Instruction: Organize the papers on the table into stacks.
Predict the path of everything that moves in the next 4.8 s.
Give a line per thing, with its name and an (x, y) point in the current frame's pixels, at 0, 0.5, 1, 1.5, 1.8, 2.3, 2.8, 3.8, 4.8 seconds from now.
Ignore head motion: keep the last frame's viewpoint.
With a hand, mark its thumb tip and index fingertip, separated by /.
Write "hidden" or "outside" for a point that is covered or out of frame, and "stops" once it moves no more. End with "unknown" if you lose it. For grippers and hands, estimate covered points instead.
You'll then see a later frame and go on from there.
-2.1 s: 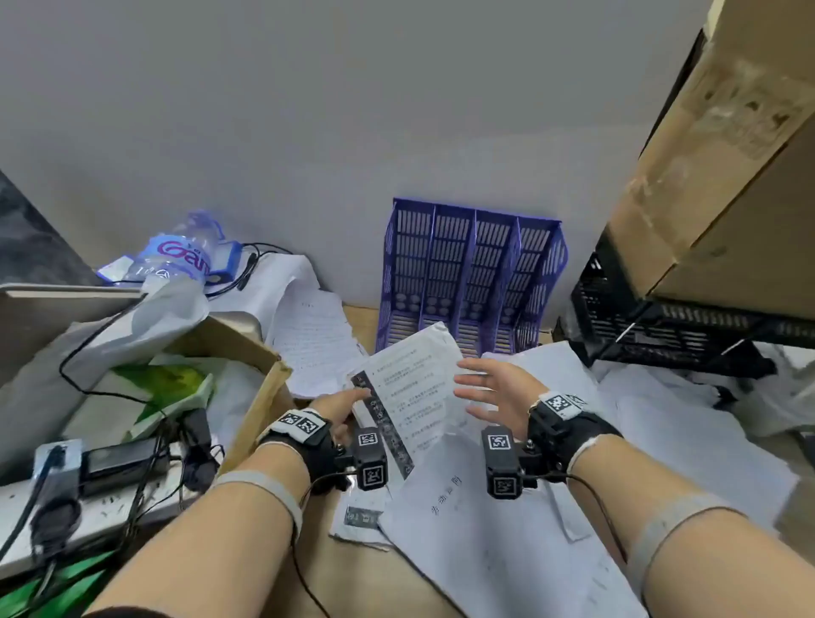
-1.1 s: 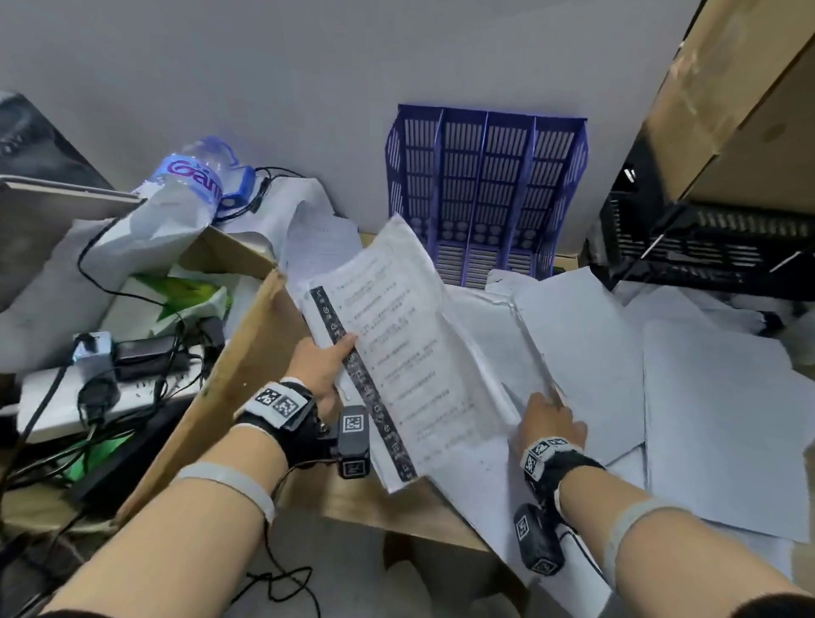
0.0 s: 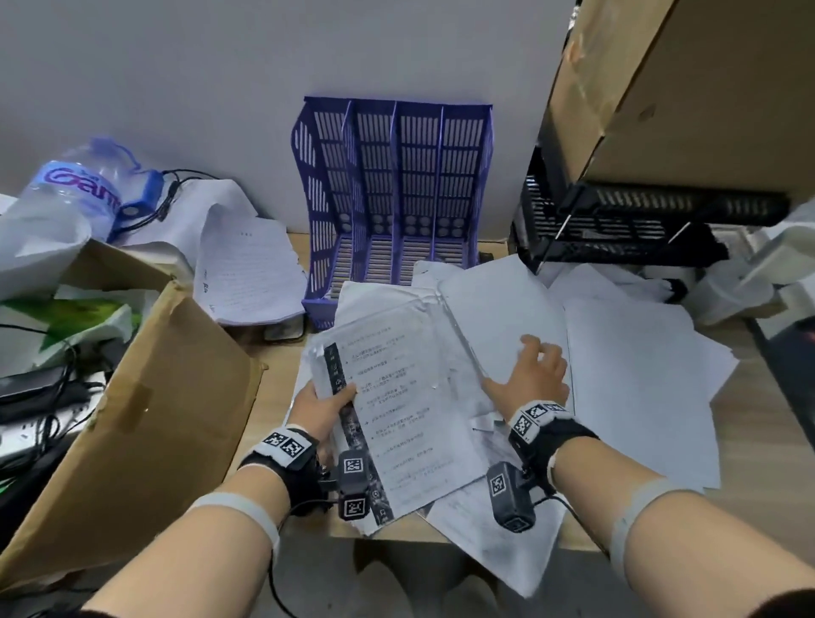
stack of printed papers: (397, 410) (394, 389) (377, 383) (403, 413) (416, 422) (518, 370) (470, 373) (517, 414) (490, 397)
creased sheet with faint writing: (507, 319) (516, 295) (458, 377) (417, 402) (417, 412) (518, 370) (470, 367) hidden hidden
white sheet with a few lines of text: (639, 389) (639, 389) (639, 389) (639, 389) (639, 389) (639, 389) (639, 389) (532, 417) (483, 397)
titled text sheets: hidden hidden hidden hidden hidden hidden hidden (642, 356) (624, 344)
left hand: (358, 382)/(353, 380) (355, 362)/(356, 360) (381, 333)/(386, 341) (342, 335)/(379, 353) (379, 385)/(380, 382) (481, 370)/(474, 367) (442, 364)/(434, 371) (486, 368)/(487, 387) (464, 393)/(445, 395)
right hand: (485, 378)/(523, 344) (537, 332)/(526, 318) (504, 369)/(501, 359) (470, 379)/(465, 377) (465, 403)/(485, 386) (546, 419)/(543, 404) (564, 433)/(633, 397) (607, 457)/(585, 421) (639, 428)/(631, 404)

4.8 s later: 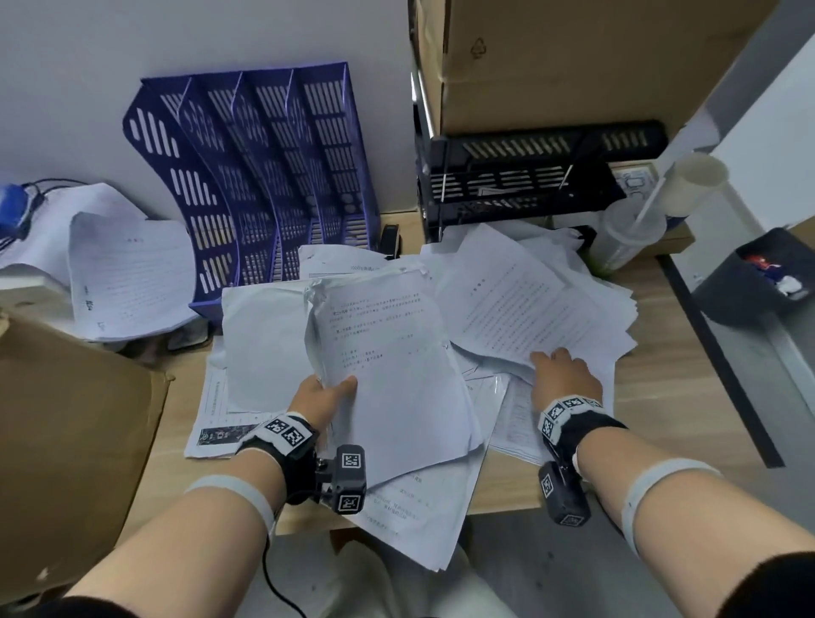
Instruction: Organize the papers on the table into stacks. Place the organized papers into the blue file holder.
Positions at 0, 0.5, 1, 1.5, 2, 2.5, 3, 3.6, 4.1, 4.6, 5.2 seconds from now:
stack of printed papers: (392, 376) (413, 372) (426, 390) (461, 362) (449, 462) (437, 475) (524, 452) (679, 474) (683, 434) (664, 438) (691, 445)
white sheet with a few lines of text: (395, 376) (417, 372) hidden hidden hidden hidden hidden hidden hidden hidden hidden
titled text sheets: (516, 303) (496, 324) (415, 391) (453, 369) (439, 465) (423, 484) (515, 464) (698, 481) (704, 435) (684, 436) (710, 447)
densely printed sheets: (516, 420) (516, 420) (516, 420) (516, 420) (516, 420) (516, 420) (516, 420) (516, 420) (516, 420) (582, 418) (657, 358)
left hand: (358, 377)/(351, 381) (385, 372)/(382, 375) (391, 389)/(395, 377) (412, 369)/(419, 345) (357, 419)/(353, 424) (375, 436)/(376, 425) (455, 422)/(439, 384) (603, 438)/(608, 415) (546, 390)/(545, 343) (542, 398)/(536, 353) (585, 300)/(566, 304)
right hand: (544, 384)/(538, 361) (519, 386)/(509, 396) (403, 444)/(414, 421) (502, 382)/(516, 372) (504, 476)/(505, 484) (466, 521)/(479, 511) (578, 509)/(574, 482) (765, 513)/(743, 473) (764, 455)/(737, 440) (741, 448)/(727, 443) (732, 463)/(718, 445)

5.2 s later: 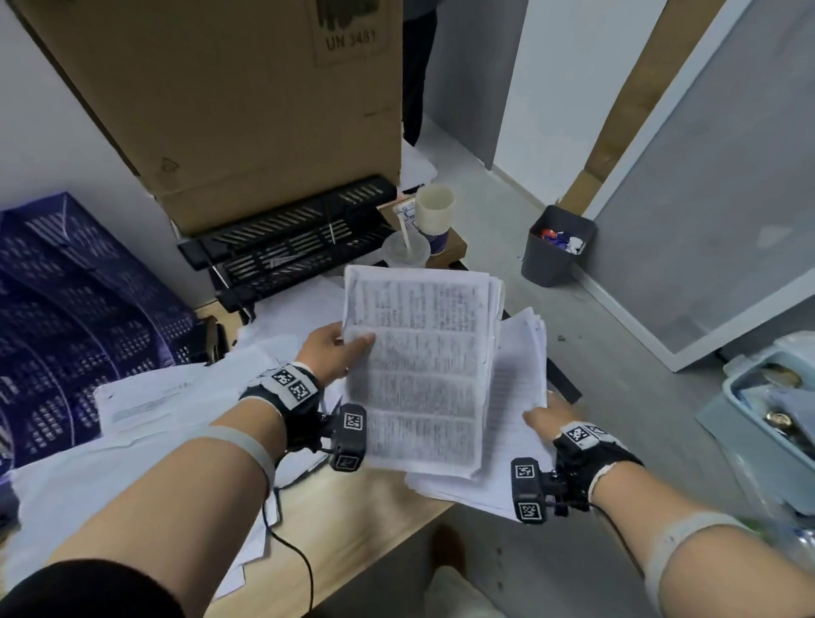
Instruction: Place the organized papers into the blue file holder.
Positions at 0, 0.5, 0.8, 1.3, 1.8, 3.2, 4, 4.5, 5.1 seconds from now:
stack of printed papers: (507, 414) (460, 423) (451, 445) (451, 445) (451, 445) (466, 427) (456, 444) stops
densely printed sheets: (418, 370) (451, 419) (439, 447) (439, 447) (439, 447) hidden hidden hidden hidden
white sheet with faint marks: (303, 316) (303, 316) (303, 316) (334, 305) (467, 385) (464, 425) (466, 383) hidden hidden
sheet with a narrow-column table: (383, 322) (383, 322) (383, 322) (383, 322) (383, 322) (354, 332) (389, 388) (454, 395) (473, 418)
left hand: (373, 334)/(367, 340) (357, 388)/(340, 364) (321, 383)/(306, 340) (307, 341)/(331, 325) (380, 380)/(384, 356) (341, 370)/(288, 325) (321, 436)/(355, 440) (378, 420)/(386, 393) (358, 388)/(352, 345)
right hand: (535, 416)/(526, 404) (515, 411)/(527, 404) (497, 392)/(509, 376) (441, 326)/(427, 342) (521, 430)/(526, 426) (514, 480)/(517, 472) (399, 403)/(400, 408) (494, 433)/(485, 416) (505, 386)/(530, 372)

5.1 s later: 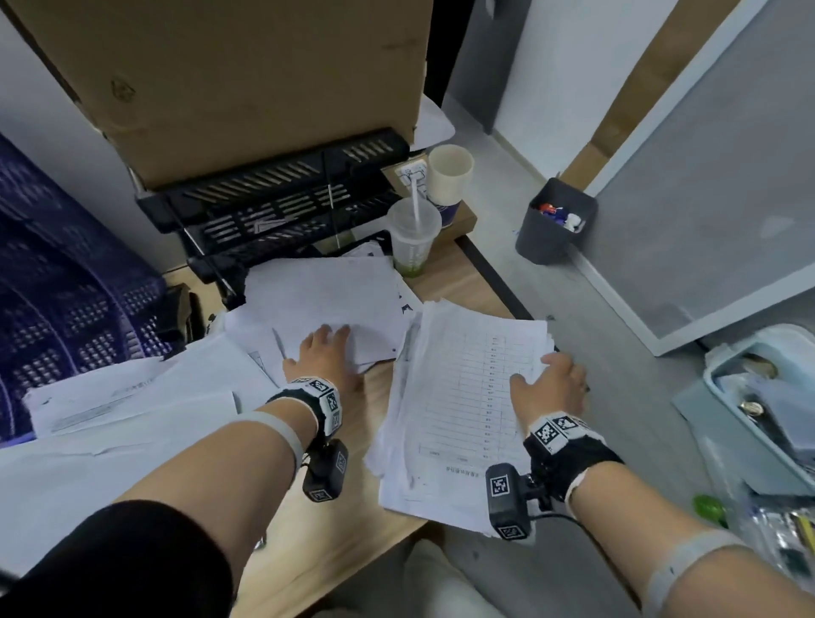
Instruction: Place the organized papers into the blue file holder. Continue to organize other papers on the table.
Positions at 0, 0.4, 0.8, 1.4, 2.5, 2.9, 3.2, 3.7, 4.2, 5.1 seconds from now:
stack of printed papers: (458, 414) (458, 414) (458, 414) (458, 414) (477, 418) (472, 410) (519, 372) (420, 427) (420, 569) (420, 569)
worksheet with small pictures: (329, 303) (329, 287) (319, 267) (405, 412) (469, 424) (469, 411) (517, 365) (415, 415) (390, 400) (390, 400)
plain white sheet: hidden hidden (244, 240) (305, 314) (335, 397) (345, 380) (333, 372) hidden hidden hidden
wrinkled sheets with printed tables: (108, 459) (108, 459) (108, 459) (108, 459) (108, 459) (108, 459) (108, 459) (108, 459) (108, 459) (134, 474)
left hand: (353, 373)/(347, 325) (324, 344)/(342, 330) (295, 293)/(292, 294) (321, 334)/(345, 341) (283, 403)/(299, 388) (299, 384)/(305, 376) (281, 370)/(285, 367) (349, 370)/(351, 403) (339, 393)/(325, 379) (45, 555)/outside
right hand: (516, 381)/(544, 366) (488, 358)/(492, 342) (423, 330)/(436, 305) (499, 387)/(497, 374) (506, 450)/(539, 448) (514, 438)/(519, 432) (565, 411)/(559, 397) (488, 432)/(482, 423) (444, 398)/(452, 370) (180, 442)/(181, 448)

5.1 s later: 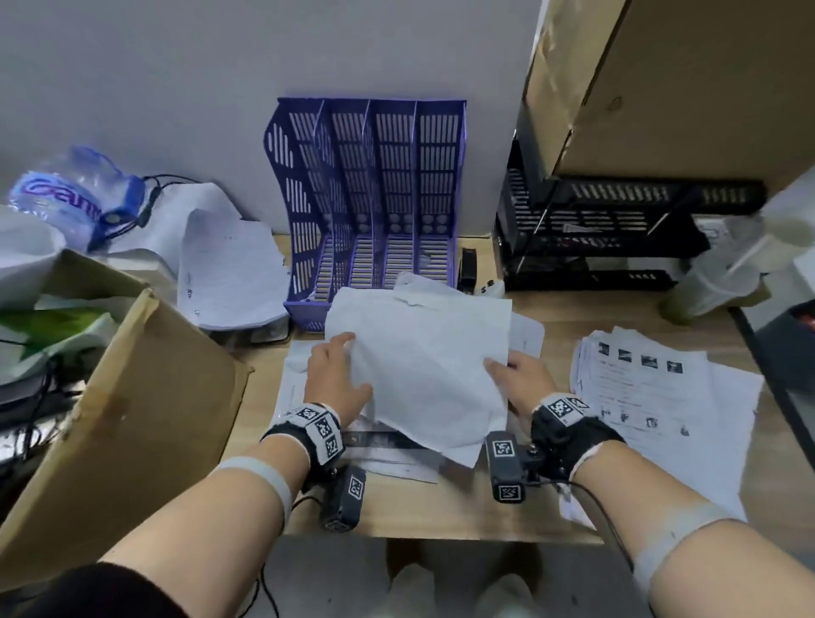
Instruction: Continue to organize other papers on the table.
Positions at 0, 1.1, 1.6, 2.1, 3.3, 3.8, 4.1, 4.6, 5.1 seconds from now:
wrinkled sheets with printed tables: (423, 367) (666, 367) (727, 415) (771, 470) (709, 442) (680, 438) stops
white sheet with paragraphs of text: (522, 338) (522, 338) (522, 338) (522, 338) (522, 338) (449, 371) (443, 357) (451, 405) (455, 460)
form with blue drawn boxes: (427, 285) (427, 285) (427, 285) (427, 285) (427, 285) (427, 285) (427, 285) (498, 336) (499, 371)
left hand: (369, 387)/(351, 338) (552, 294)/(551, 316) (619, 316)/(640, 348) (707, 402)/(712, 398) (585, 397)/(568, 387) (416, 369)/(400, 356) (405, 322)/(387, 345) (403, 395)/(402, 392) (408, 403)/(411, 403)
right hand: (483, 360)/(479, 365) (764, 385)/(747, 372) (777, 415)/(755, 396) (812, 396)/outside (732, 457)/(734, 446) (495, 401)/(518, 380) (500, 388)/(489, 382) (582, 407)/(557, 392) (578, 431)/(576, 406)

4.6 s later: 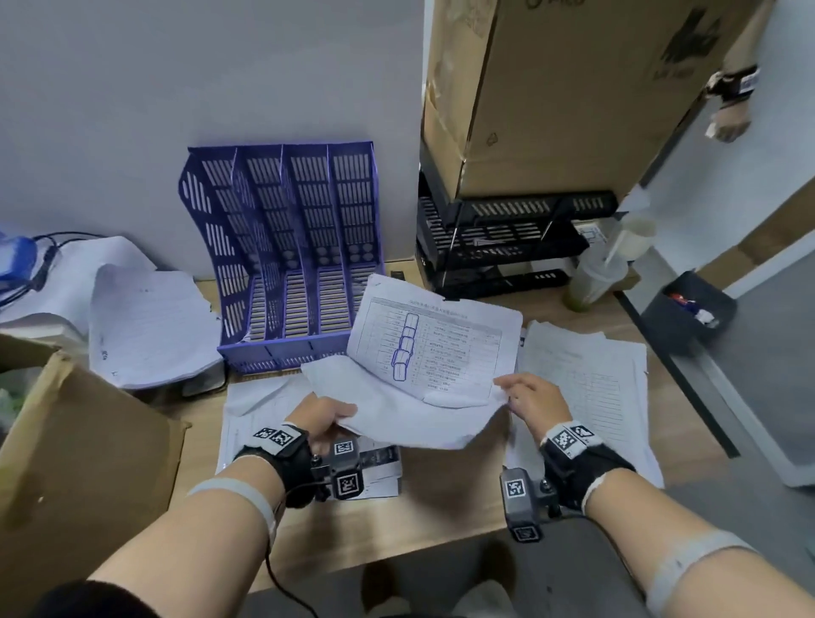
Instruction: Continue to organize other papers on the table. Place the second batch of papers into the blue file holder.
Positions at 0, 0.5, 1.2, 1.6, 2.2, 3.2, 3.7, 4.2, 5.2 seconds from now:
white sheet with paragraphs of text: (401, 414) (412, 463) (440, 297) (417, 280) (351, 287) (462, 255) (506, 337) (568, 391) (590, 403)
form with blue drawn boxes: (433, 342) (440, 374) (572, 320) (531, 315) (458, 308) (467, 372) hidden hidden hidden
left hand: (354, 416)/(353, 413) (361, 421)/(364, 422) (407, 313)/(418, 315) (395, 289)/(402, 271) (313, 271)/(316, 247) (464, 358)/(466, 275) (444, 246)/(460, 247) (522, 285)/(529, 282) (293, 472)/(261, 449)
right hand: (515, 392)/(492, 383) (516, 415)/(511, 393) (611, 350)/(605, 342) (571, 335)/(569, 310) (464, 342)/(482, 285) (482, 280)/(468, 295) (593, 250)/(555, 272) (623, 388)/(602, 386) (431, 437)/(429, 428)

